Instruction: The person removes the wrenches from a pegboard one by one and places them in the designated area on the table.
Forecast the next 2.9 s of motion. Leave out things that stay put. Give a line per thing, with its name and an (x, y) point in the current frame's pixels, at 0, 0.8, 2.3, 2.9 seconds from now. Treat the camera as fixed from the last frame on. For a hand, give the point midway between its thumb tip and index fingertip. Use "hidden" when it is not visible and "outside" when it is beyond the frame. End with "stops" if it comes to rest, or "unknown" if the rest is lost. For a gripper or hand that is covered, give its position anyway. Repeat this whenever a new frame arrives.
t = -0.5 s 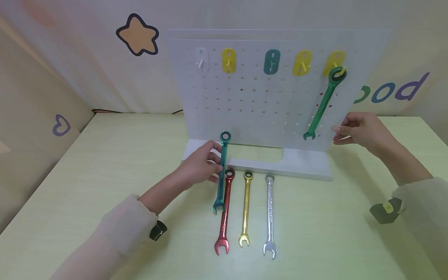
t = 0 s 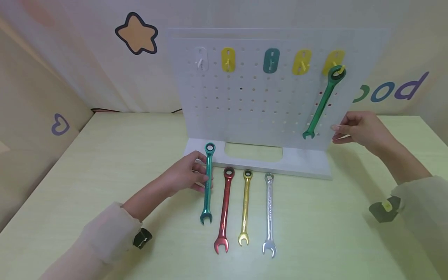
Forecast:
smaller green wrench: (208, 184) (201, 203) stops
left hand: (212, 169) (207, 186) (212, 178) (221, 164)

